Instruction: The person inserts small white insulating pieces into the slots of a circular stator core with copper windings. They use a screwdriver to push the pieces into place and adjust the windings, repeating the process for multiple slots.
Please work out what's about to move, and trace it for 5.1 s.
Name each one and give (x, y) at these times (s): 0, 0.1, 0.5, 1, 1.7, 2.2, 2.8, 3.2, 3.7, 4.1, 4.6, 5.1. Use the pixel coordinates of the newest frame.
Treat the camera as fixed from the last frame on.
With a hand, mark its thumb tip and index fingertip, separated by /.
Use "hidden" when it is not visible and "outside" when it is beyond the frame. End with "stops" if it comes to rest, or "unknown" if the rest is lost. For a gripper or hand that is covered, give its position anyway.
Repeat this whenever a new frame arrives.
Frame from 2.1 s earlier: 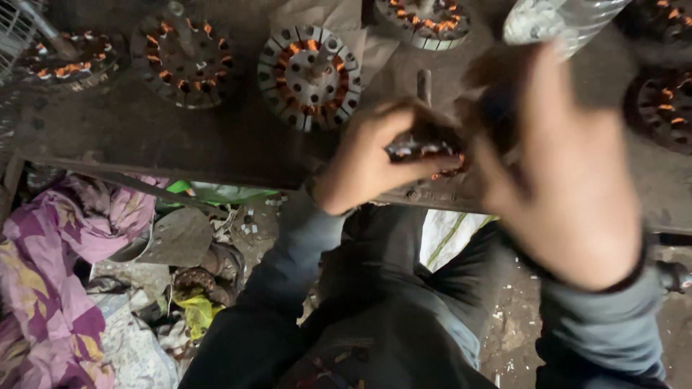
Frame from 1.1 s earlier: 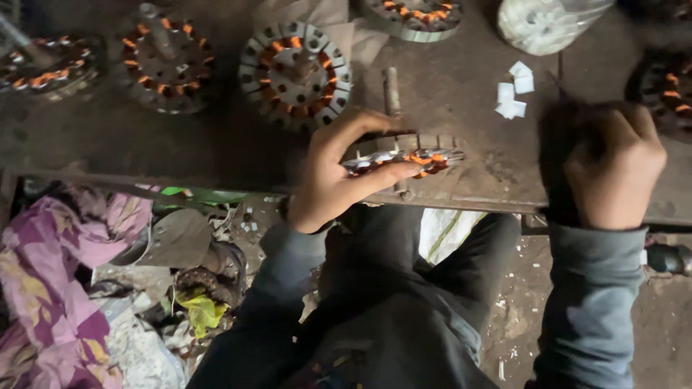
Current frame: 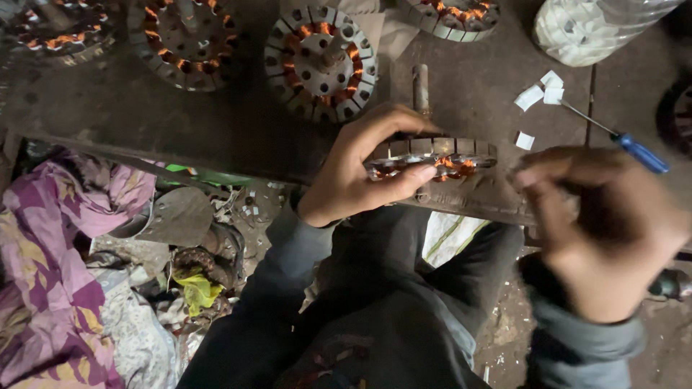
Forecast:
stator core with copper windings and shaft: (432, 158) (433, 159) (432, 160) (433, 157) (427, 156) (424, 163) (434, 193) (435, 187) (429, 150) (435, 155) (439, 155) (442, 156)
blue-handled screwdriver: (619, 137) (619, 137) (619, 137) (619, 137) (619, 137) (619, 137) (619, 137) (619, 137) (631, 143) (647, 177) (661, 173) (638, 190)
small white insulating piece: (517, 176) (479, 177) (457, 174) (454, 165) hidden hidden hidden hidden hidden hidden hidden hidden
left hand: (428, 175)/(437, 138) (430, 177)/(435, 139) (434, 179)/(438, 138) (439, 179)/(442, 140) (439, 172)/(437, 130) (445, 184)/(436, 138) (425, 206)/(433, 173) (440, 212)/(431, 174) (432, 171)/(423, 124) (445, 179)/(437, 130) (453, 177)/(444, 131) (451, 181)/(444, 129)
right hand: (533, 176)/(543, 177) (503, 188)/(508, 181) (479, 185)/(477, 177) (469, 189)/(471, 178) (469, 172)/(464, 163) (466, 184)/(471, 172) (430, 210)/(461, 169) (498, 202)/(516, 165) (644, 170)/(653, 157) unknown

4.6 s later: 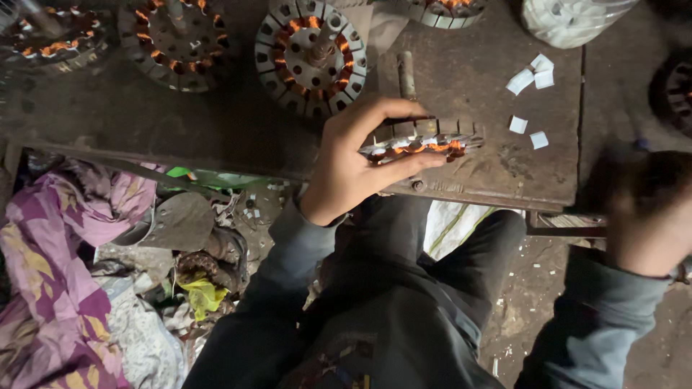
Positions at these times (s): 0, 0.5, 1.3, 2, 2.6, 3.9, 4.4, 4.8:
stator core with copper windings and shaft: (419, 140) (422, 141) (420, 134) (425, 141) hidden (452, 133) (449, 143) (449, 144)
blue-handled screwdriver: (638, 143) (585, 145) (510, 135) (595, 134) hidden (598, 130) stops
small white insulating piece: (538, 139) (538, 139) (538, 139) (538, 139) (538, 139) hidden (484, 159) (468, 175)
left hand: (436, 162)/(422, 116) (433, 166)/(422, 114) (435, 153)/(431, 119) (442, 158)/(431, 123) (429, 153)/(422, 123) (444, 147)/(430, 122) (442, 162)/(448, 146) (439, 164)/(445, 147)
right hand: (634, 172)/(648, 175) (666, 153)/(635, 145) (556, 110)/(561, 117) (659, 114)/(658, 111) (411, 108)/(406, 96) (551, 167)/(558, 155) (511, 173)/(515, 161) (497, 172)/(490, 157)

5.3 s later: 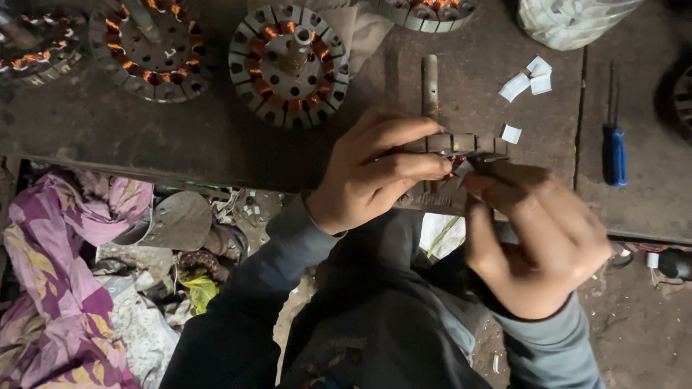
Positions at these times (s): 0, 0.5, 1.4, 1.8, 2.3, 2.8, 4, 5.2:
stator core with copper windings and shaft: (446, 155) (444, 161) (436, 152) (434, 158) (422, 157) (430, 208) (440, 135) (433, 158)
small white insulating piece: (464, 170) (465, 176) hidden hidden (430, 167) hidden hidden hidden
small white insulating piece: (510, 134) (510, 134) (510, 134) (510, 134) (510, 134) (510, 134) (510, 134) (463, 184)
left hand: (432, 170)/(440, 161) (430, 177)/(440, 172) (422, 180)/(391, 160) (443, 178)/(441, 131) (421, 183)/(410, 130) (419, 221)/(413, 196) (441, 135)/(447, 111) (427, 167)/(434, 164)
right hand: (483, 194)/(479, 174) (491, 189)/(492, 183) (471, 177)/(468, 164) (484, 201)/(472, 171) (420, 228)/(489, 124) (421, 234)/(479, 193) (566, 169)/(579, 149) (476, 202)/(484, 192)

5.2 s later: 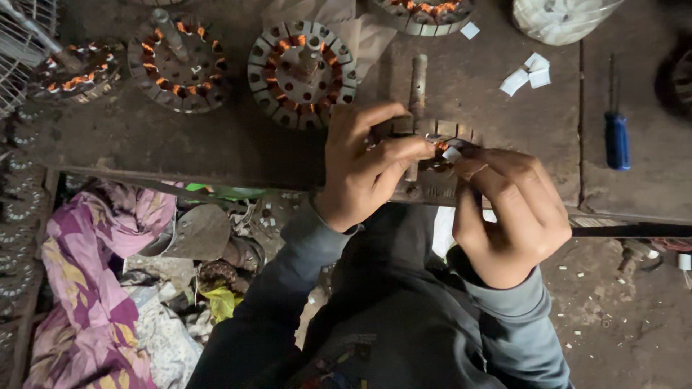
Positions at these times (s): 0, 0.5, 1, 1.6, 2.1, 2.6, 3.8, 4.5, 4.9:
stator core with copper windings and shaft: (426, 140) (423, 145) (424, 143) (423, 139) (419, 137) (425, 141) (391, 196) (405, 160) (420, 184)
small white insulating piece: (451, 155) (444, 161) (446, 148) hidden hidden hidden hidden (414, 166) (417, 169)
left hand: (422, 152)/(426, 143) (423, 154)/(426, 148) (430, 154)/(430, 144) (418, 153)/(432, 146) (407, 145)/(388, 141) (414, 148)/(413, 113) (395, 211)/(377, 179) (412, 179)/(397, 141) (428, 209)/(419, 166)
right hand: (467, 176)/(471, 163) (459, 169)/(463, 169) (456, 168)/(453, 159) (456, 167)/(450, 153) (457, 170)/(441, 148) (463, 173)/(448, 154) (384, 217)/(424, 174) (391, 192)/(446, 135) (411, 220)/(461, 157)

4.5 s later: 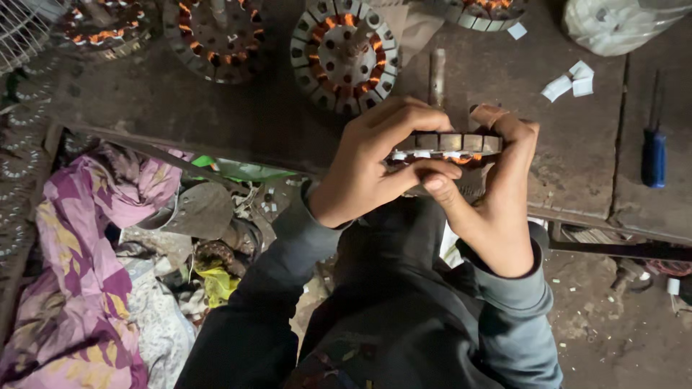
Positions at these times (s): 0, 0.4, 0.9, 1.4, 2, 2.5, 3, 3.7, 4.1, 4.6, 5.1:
stator core with copper windings and shaft: (443, 147) (455, 174) (457, 151) (474, 153) (474, 163) (471, 194) (464, 219) (462, 221) (462, 224) (463, 216) (459, 150)
blue-handled screwdriver: (654, 133) (654, 133) (654, 133) (654, 133) (666, 143) (626, 128) (562, 103) (555, 124) (558, 126) (549, 124) (686, 124)
small white insulating piece: (451, 155) (454, 158) (458, 162) (489, 164) (488, 173) hidden hidden hidden hidden hidden (469, 155)
left hand: (449, 168)/(442, 125) (460, 201)/(461, 155) (468, 181)/(466, 131) (485, 179)/(498, 135) (487, 191)/(497, 148) (477, 223)/(486, 181) (467, 249)/(478, 204) (466, 250)/(483, 208) (460, 256)/(483, 211) (471, 247)/(493, 197) (461, 189)/(461, 124)
right hand: (423, 180)/(489, 125) (441, 211)/(498, 151) (433, 187)/(497, 128) (683, 183)/outside (667, 188)/outside outside/(688, 164) (639, 50)/(575, 79) (634, 66)/(591, 134) (623, 82)/(584, 129) (626, 67)/(576, 132) (659, 148)/(682, 144)

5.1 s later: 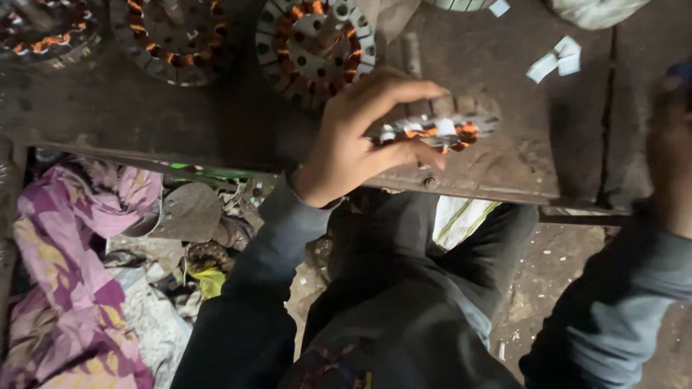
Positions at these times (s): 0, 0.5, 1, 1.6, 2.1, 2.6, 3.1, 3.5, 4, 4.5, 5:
stator core with copper windings and shaft: (435, 122) (437, 107) (427, 102) (432, 101) (447, 96) (450, 100) (448, 93) (452, 90) (455, 93) (474, 123) (505, 121)
blue-handled screwdriver: (679, 76) (668, 96) stops
small white insulating piece: (446, 126) (456, 94) (458, 82) hidden hidden hidden hidden (488, 75) (550, 88) (549, 79) (614, 93)
left hand: (441, 164)/(434, 94) (450, 127)/(440, 58) (446, 106)/(441, 47) (449, 103)/(446, 45) (458, 100)/(460, 43) (463, 101)/(465, 42) (458, 100)/(469, 51) (466, 90)/(467, 36) (470, 75)/(465, 17) (500, 155)/(486, 95) (507, 121)/(473, 91)
right hand: (651, 104)/(676, 98) (506, 136)/(501, 115) (470, 102)/(485, 85) (483, 114)/(479, 78) (486, 114)/(517, 96) (494, 106)/(503, 94) (479, 108)/(508, 81) (509, 94)/(524, 74) (552, 95)/(584, 88) (562, 95)/(572, 105) (623, 107)/(632, 108)

